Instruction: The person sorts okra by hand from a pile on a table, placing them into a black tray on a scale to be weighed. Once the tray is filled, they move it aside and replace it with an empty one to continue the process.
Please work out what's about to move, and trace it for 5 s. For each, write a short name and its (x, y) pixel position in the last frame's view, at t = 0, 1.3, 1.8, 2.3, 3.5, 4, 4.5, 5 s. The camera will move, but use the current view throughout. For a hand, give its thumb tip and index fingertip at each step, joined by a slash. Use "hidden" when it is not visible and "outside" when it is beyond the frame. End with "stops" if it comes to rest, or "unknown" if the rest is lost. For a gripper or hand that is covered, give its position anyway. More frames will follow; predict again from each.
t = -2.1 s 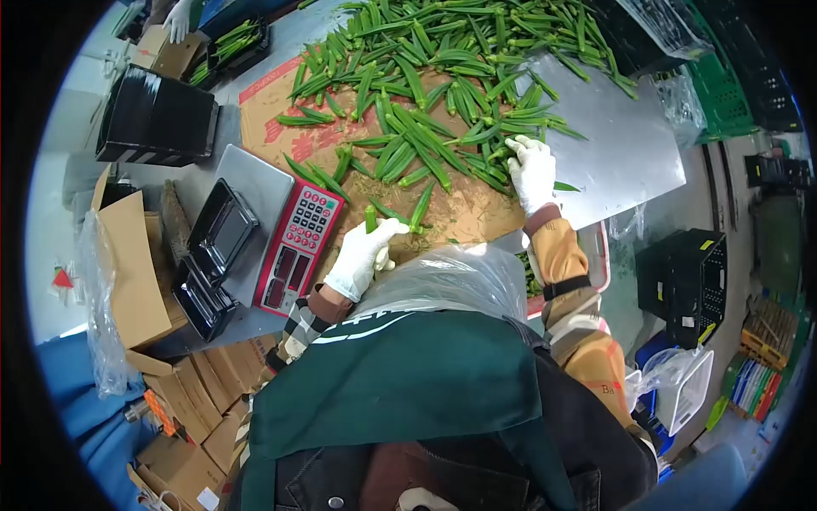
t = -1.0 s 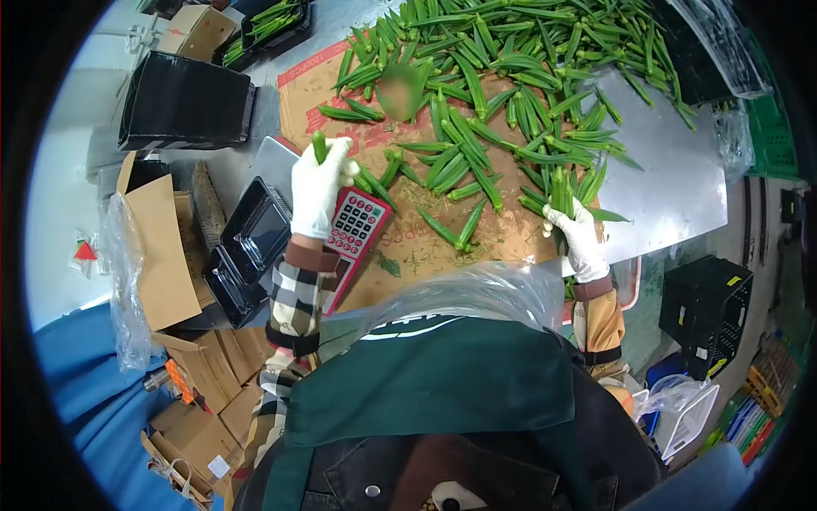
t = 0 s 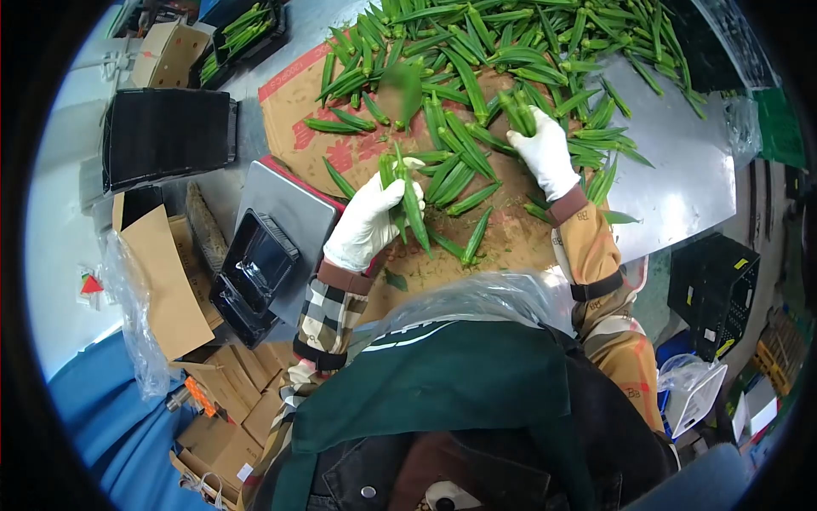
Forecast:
bunch of green okra: (402, 194) (389, 191) (386, 85) (383, 117) (467, 204) (494, 209) (490, 197) (450, 188)
bunch of green okra: (518, 115) (533, 157) (547, 213) (552, 211) (525, 215) stops
left hand: (401, 183)/(416, 167) (411, 184)/(412, 186) (402, 85)/(397, 79) (403, 128)/(400, 115) (460, 216)/(460, 181) (492, 228)/(489, 194) (478, 210)/(482, 190) (452, 204)/(446, 192)
right hand: (512, 129)/(523, 111) (547, 169)/(543, 144) (555, 229)/(556, 199) (545, 227)/(559, 197) (520, 236)/(542, 200) stops

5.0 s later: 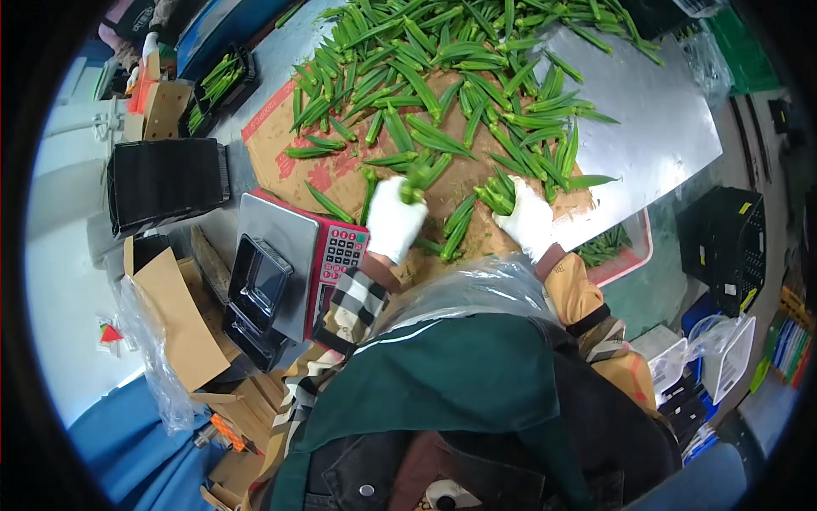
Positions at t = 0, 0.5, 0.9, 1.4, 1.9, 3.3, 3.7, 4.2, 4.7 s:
bunch of green okra: (415, 183) (413, 167) (435, 204) (467, 202) (464, 196) (357, 233) (224, 281) (269, 278) (269, 278)
bunch of green okra: (497, 194) (496, 194) (493, 206) (526, 196) (517, 204) hidden hidden hidden hidden
left hand: (419, 197)/(412, 188) (419, 177)/(408, 163) (460, 216)/(455, 199) (462, 221)/(454, 197) (462, 213)/(454, 201) (287, 254)/(339, 194) (181, 316)/(192, 251) (203, 302)/(196, 289) (230, 299)/(219, 292)
right hand: (494, 215)/(511, 179) (494, 214)/(511, 177) (482, 220)/(476, 208) (515, 202)/(511, 191) (501, 211)/(498, 198) (425, 247)/(409, 208) (440, 235)/(428, 211) (438, 235)/(430, 217) (416, 249)/(412, 229)

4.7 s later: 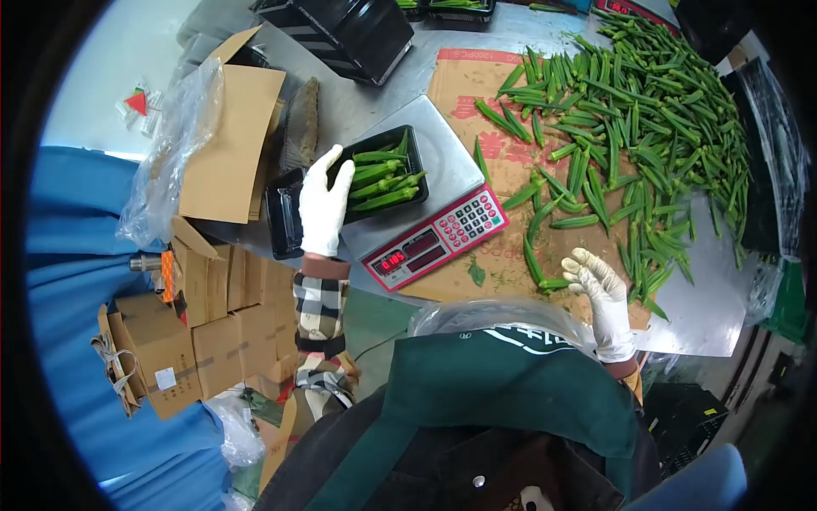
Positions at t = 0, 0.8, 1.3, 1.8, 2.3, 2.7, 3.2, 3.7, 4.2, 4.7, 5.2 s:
black plastic tray: (374, 175) (374, 175) (374, 175) (374, 175) (374, 175) (374, 175) (374, 175) (374, 175) (374, 175) (394, 177) (537, 220)
bunch of green okra: (380, 179) (380, 179) (380, 179) (380, 179) (380, 179) (380, 179) (380, 179) (380, 179) (380, 179) (398, 181) (536, 229)
few green okra pods: hidden hidden hidden hidden (589, 256) (653, 233) (633, 214) (417, 154) hidden hidden hidden
left hand: (348, 166)/(338, 150) (378, 169)/(378, 157) (495, 215)/(494, 206) (544, 251)/(545, 235) (555, 284)/(557, 269) (560, 287)/(562, 270) (572, 277)/(571, 245) (448, 149)/(437, 133) (321, 177)/(313, 163) (354, 198)/(356, 192) (481, 228)/(483, 215)
right hand: (582, 270)/(577, 252) (603, 276)/(605, 258) (581, 286)/(585, 258) (639, 337)/(648, 330) (589, 272)/(596, 266) (652, 243)/(661, 233) (628, 231)/(635, 219) (548, 282)/(558, 251) (550, 286)/(557, 262) (542, 293)/(548, 268) (584, 263)/(594, 235)

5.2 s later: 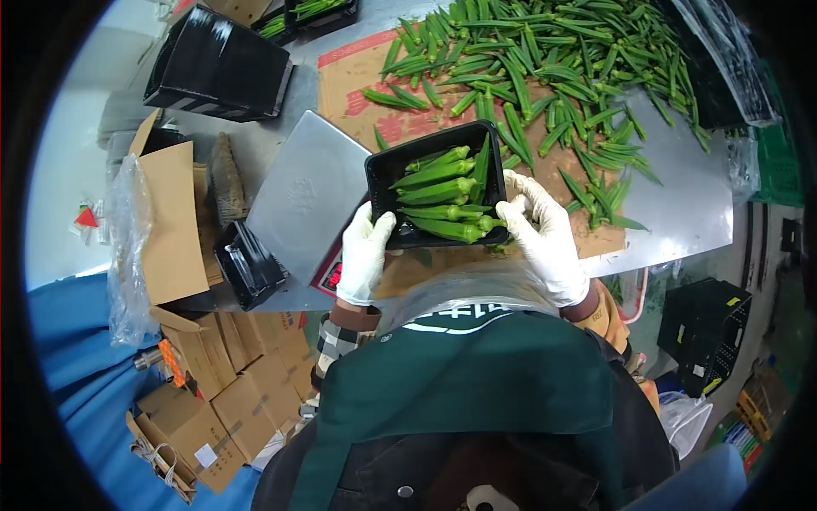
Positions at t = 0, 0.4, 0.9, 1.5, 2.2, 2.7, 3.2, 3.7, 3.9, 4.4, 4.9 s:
black plastic tray: (437, 185) (493, 192) (484, 217) (459, 194) (345, 49) (326, 52) stops
black plastic tray: (249, 264) (249, 264) (249, 264) (249, 264) (249, 264) (249, 264) (251, 264) (225, 260) (272, 205) (294, 199) (294, 199)
bunch of green okra: (443, 194) (495, 201) (482, 220) (457, 196) (346, 50) (326, 52) stops
handful of green okra pods: hidden hidden hidden (600, 196) (591, 200) (566, 192) (527, 234) (543, 225) (535, 234) (548, 237) (589, 231)
left hand: (390, 215)/(391, 201) (443, 217)/(442, 200) (427, 228)/(425, 210) (402, 209)/(402, 195) (317, 81)/(322, 81) (278, 78)/(281, 74) (246, 250)/(259, 258) (215, 263)/(221, 261) (282, 226)/(279, 226) (404, 145)/(376, 106) (407, 149)/(387, 101)
right hand: (498, 211)/(504, 177) (554, 223)/(559, 187) (542, 217)/(539, 183) (640, 193)/(625, 173) (612, 180)/(598, 175) (580, 164)/(564, 165) (520, 196)/(503, 198) (535, 229)/(528, 222) (527, 242)/(521, 235) (537, 243)/(535, 232) (579, 234)/(582, 223)

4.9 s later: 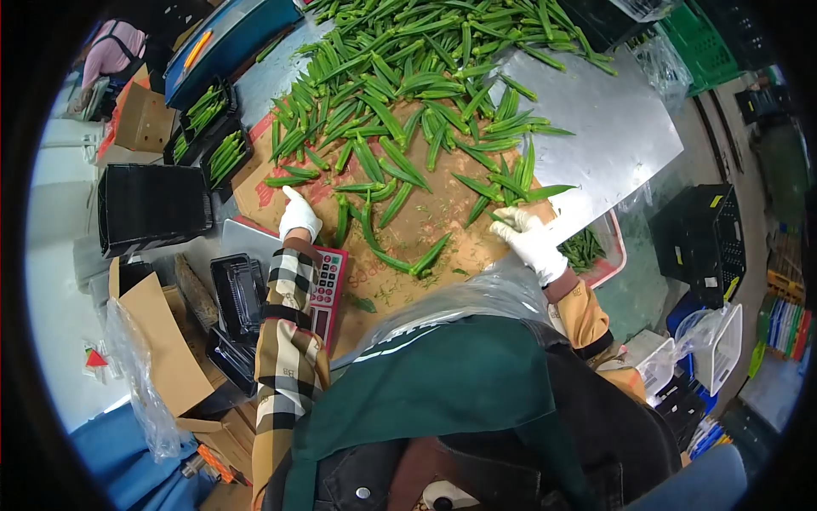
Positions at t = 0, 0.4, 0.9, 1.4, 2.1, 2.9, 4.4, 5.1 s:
handful of green okra pods: (503, 220) (550, 189) (557, 202) (533, 158) (545, 127) (494, 135) (550, 126) (548, 215)
few green okra pods: hidden (335, 209) (384, 229) (400, 244) (393, 231) (403, 229) (415, 212) (475, 155)
left hand: (315, 219)/(282, 184) (333, 208)/(335, 193) (372, 207)/(384, 199) (391, 219)/(402, 214) (381, 207)/(393, 203) (392, 201)/(403, 197) (421, 185)/(422, 181) (467, 164)/(475, 145)
right hand: (491, 228)/(494, 215) (553, 194)/(553, 177) (560, 192)/(543, 186) (527, 165)/(536, 158) (544, 123)/(529, 116) (506, 144)/(503, 124) (552, 139)/(554, 124) (536, 212)/(532, 200)

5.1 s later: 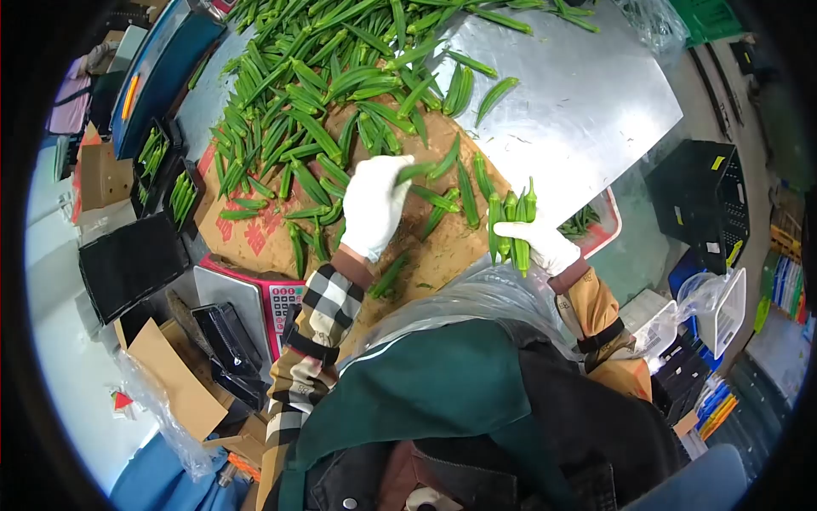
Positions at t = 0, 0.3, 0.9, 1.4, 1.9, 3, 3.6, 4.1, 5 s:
handful of green okra pods: (513, 226) (508, 199) (520, 177) (466, 164) (462, 161) (364, 280) (315, 320) (214, 362) (230, 322)
few green okra pods: (414, 172) (426, 203) (374, 221) (384, 230) (363, 247) hidden hidden hidden hidden
left hand: (407, 184)/(411, 161) (418, 219)/(415, 204) (392, 230)/(391, 219) (400, 237)/(401, 225) (383, 253)/(386, 241) (317, 293)/(335, 265) (264, 338)/(296, 304) (185, 383)/(192, 343) (230, 359)/(209, 353)
right hand: (497, 227)/(494, 207) (488, 209)/(489, 181) (507, 193)/(523, 169) (469, 186)/(487, 150) (456, 186)/(463, 147) (330, 306)/(327, 268) (283, 355)/(288, 317) (316, 333)/(309, 309) (411, 248)/(399, 229)

